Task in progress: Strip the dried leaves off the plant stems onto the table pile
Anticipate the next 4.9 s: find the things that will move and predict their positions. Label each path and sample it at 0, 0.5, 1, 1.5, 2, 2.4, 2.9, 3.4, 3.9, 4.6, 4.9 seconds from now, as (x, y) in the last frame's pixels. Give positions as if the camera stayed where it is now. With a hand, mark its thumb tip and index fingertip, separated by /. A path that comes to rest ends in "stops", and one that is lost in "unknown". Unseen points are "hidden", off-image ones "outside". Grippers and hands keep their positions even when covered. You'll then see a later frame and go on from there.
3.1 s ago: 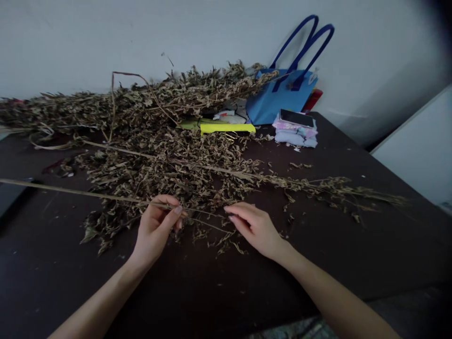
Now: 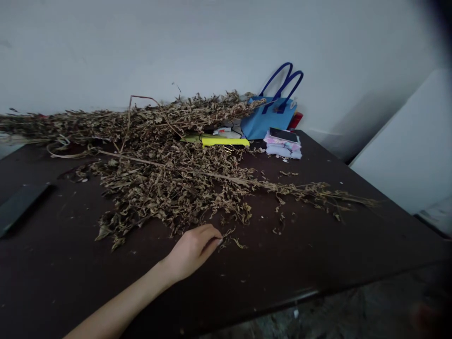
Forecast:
long dried stem with leafy tip: (240, 181) (240, 181) (240, 181) (245, 180) (243, 174) (248, 174) (266, 183) (263, 185) (260, 187) (261, 179) (259, 181)
left hand: (219, 240)/(223, 242) (226, 252)/(229, 255) (222, 246)/(233, 236) (216, 238)/(225, 226) (214, 237)/(224, 232) (211, 234)/(222, 230) (200, 214)/(205, 217) (173, 214)/(178, 218) (160, 206)/(163, 195) (139, 209)/(137, 206) (123, 206)/(120, 206)

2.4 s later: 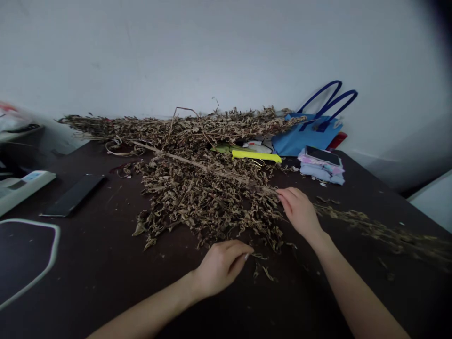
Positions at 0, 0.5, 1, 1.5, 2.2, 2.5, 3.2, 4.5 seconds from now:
long dried stem with leafy tip: (286, 196) (304, 209) (301, 211) (297, 212) (299, 203) (297, 205) (292, 215) (285, 213)
dark red scrap of string: (117, 169) (117, 169) (117, 169) (117, 169) (117, 169) (117, 169) (117, 169) (94, 147)
left hand: (246, 257)/(256, 255) (235, 233)/(238, 236) (208, 226)/(210, 230) (193, 214)/(195, 203) (175, 213)/(172, 210) (160, 207)/(157, 206) (162, 199)/(158, 202) (96, 153)/(106, 156)
right hand: (280, 197)/(275, 193) (307, 212)/(301, 209) (304, 215)/(298, 212) (304, 216)/(297, 213) (321, 217)/(315, 210) (323, 218)/(315, 211) (301, 219)/(294, 216) (297, 219)/(291, 215)

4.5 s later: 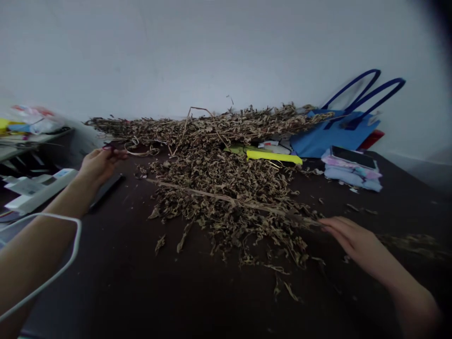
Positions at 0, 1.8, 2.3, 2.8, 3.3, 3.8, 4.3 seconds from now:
long dried stem with leafy tip: (311, 221) (315, 221) (318, 241) (324, 257) (346, 245) (335, 252) (344, 258)
right hand: (328, 230)/(318, 224) (336, 232)/(325, 225) (339, 235)/(327, 217) (288, 248)/(282, 231) (319, 237)/(313, 217) (310, 243)/(302, 224) (293, 241)/(289, 235)

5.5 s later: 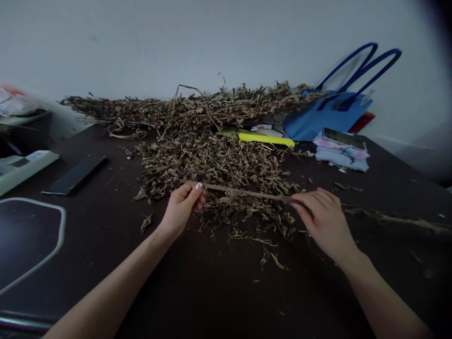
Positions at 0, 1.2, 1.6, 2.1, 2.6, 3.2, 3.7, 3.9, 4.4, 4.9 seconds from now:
long dried stem with leafy tip: (328, 207) (329, 211) (334, 218) (334, 222) (330, 222) (328, 215) (327, 217) (329, 219) (334, 221) (334, 220)
left hand: (203, 185)/(205, 195) (205, 186)/(207, 194) (206, 188)/(207, 188) (207, 188)/(212, 188) (215, 194)/(214, 208) (218, 204)/(214, 219) (226, 212)/(222, 223) (226, 213)/(226, 220) (219, 206)/(218, 182) (223, 206)/(222, 210)
right hand: (294, 205)/(291, 201) (290, 208)/(288, 204) (287, 212)/(283, 209) (288, 212)/(280, 208) (282, 214)/(275, 211) (288, 211)/(280, 209) (285, 212)/(278, 209) (283, 212)/(277, 208) (283, 213)/(281, 215) (287, 213)/(280, 212)

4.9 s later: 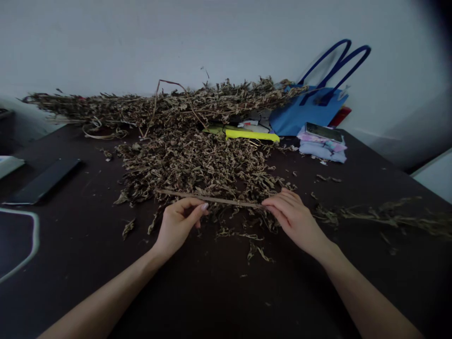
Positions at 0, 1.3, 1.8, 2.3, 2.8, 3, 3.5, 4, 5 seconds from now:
long dried stem with leafy tip: (311, 212) (314, 206) (310, 208) (305, 207) (302, 209) (301, 208) (303, 205) (298, 206) (294, 212)
left hand: (207, 206)/(206, 210) (191, 191)/(192, 198) (197, 197)/(203, 204) (202, 199)/(204, 213) (205, 202)/(204, 214) (206, 204)/(204, 217) (208, 207)/(208, 210) (202, 199)/(204, 212) (209, 207)/(209, 203)
right hand: (270, 208)/(263, 207) (272, 207)/(267, 203) (269, 209)/(265, 204) (267, 210)/(263, 206) (266, 211)/(261, 208) (267, 210)/(261, 207) (271, 207)/(266, 204) (269, 208)/(263, 206) (262, 218)/(256, 209)

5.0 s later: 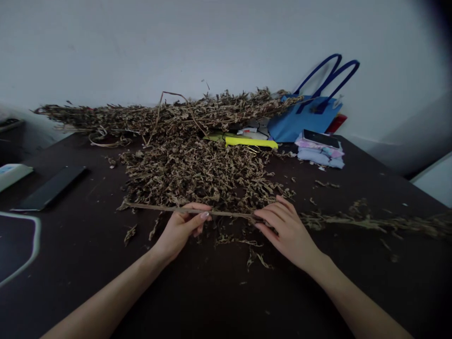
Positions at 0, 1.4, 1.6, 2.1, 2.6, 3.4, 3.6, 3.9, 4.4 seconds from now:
long dried stem with leafy tip: (291, 218) (285, 211) (285, 212) (281, 214) (282, 215) (282, 216) (282, 216) (282, 218) (280, 219)
left hand: (209, 214)/(209, 210) (185, 195)/(192, 207) (187, 195)/(190, 208) (196, 203)/(198, 200) (198, 204)/(200, 204) (201, 205)/(204, 206) (203, 212)/(206, 211) (202, 215)/(205, 210) (202, 213)/(201, 207)
right hand: (260, 224)/(254, 215) (275, 211)/(271, 208) (274, 211)/(270, 208) (271, 215)/(266, 207) (268, 221)/(260, 212) (268, 216)/(265, 217) (269, 215)/(266, 216) (265, 218)/(263, 219) (263, 220)/(261, 221)

